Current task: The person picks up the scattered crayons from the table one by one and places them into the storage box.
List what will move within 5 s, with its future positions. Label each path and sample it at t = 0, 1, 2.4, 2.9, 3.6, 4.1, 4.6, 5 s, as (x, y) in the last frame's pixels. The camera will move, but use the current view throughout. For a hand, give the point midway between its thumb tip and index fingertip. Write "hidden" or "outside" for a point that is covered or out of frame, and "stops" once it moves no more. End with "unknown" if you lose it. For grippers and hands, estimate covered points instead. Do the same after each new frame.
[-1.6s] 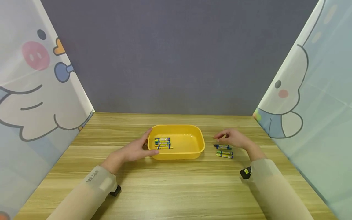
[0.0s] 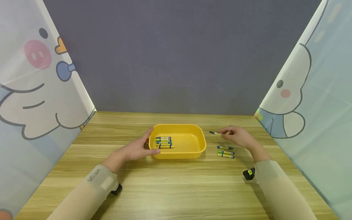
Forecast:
dark blue crayon: (216, 133) (169, 141) (165, 149) stops
teal crayon: (225, 147) (225, 147) (225, 147) (225, 147) (225, 147) (225, 147) (220, 136) (207, 130)
right hand: (220, 136) (166, 143) (166, 151) (172, 142) (223, 147) (227, 150) (222, 137) (209, 132)

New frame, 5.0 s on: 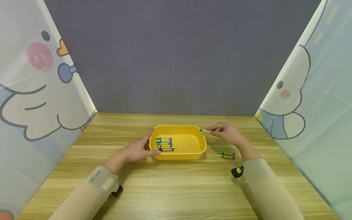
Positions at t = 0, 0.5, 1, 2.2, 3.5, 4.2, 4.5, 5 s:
teal crayon: (207, 131) (184, 131) (169, 133) (167, 137) stops
right hand: (209, 133) (186, 133) (169, 134) (169, 138) (175, 130) (219, 147) (230, 156) (233, 153)

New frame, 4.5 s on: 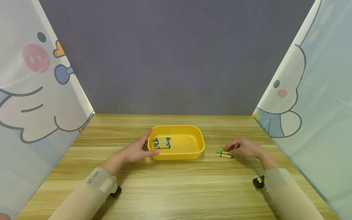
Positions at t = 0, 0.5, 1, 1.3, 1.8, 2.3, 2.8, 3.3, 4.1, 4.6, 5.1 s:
green crayon: (224, 152) (225, 150) (213, 135) (199, 131) (178, 130) (175, 134) (177, 139) stops
right hand: (228, 155) (231, 152) (218, 137) (203, 132) (182, 132) (179, 135) (180, 139) (180, 141) (187, 130) (216, 144) (230, 161)

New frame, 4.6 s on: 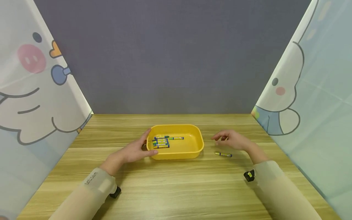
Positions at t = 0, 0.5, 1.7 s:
yellow-green crayon: (223, 154) (223, 154) (197, 133)
right hand: (215, 143) (229, 160) (202, 135)

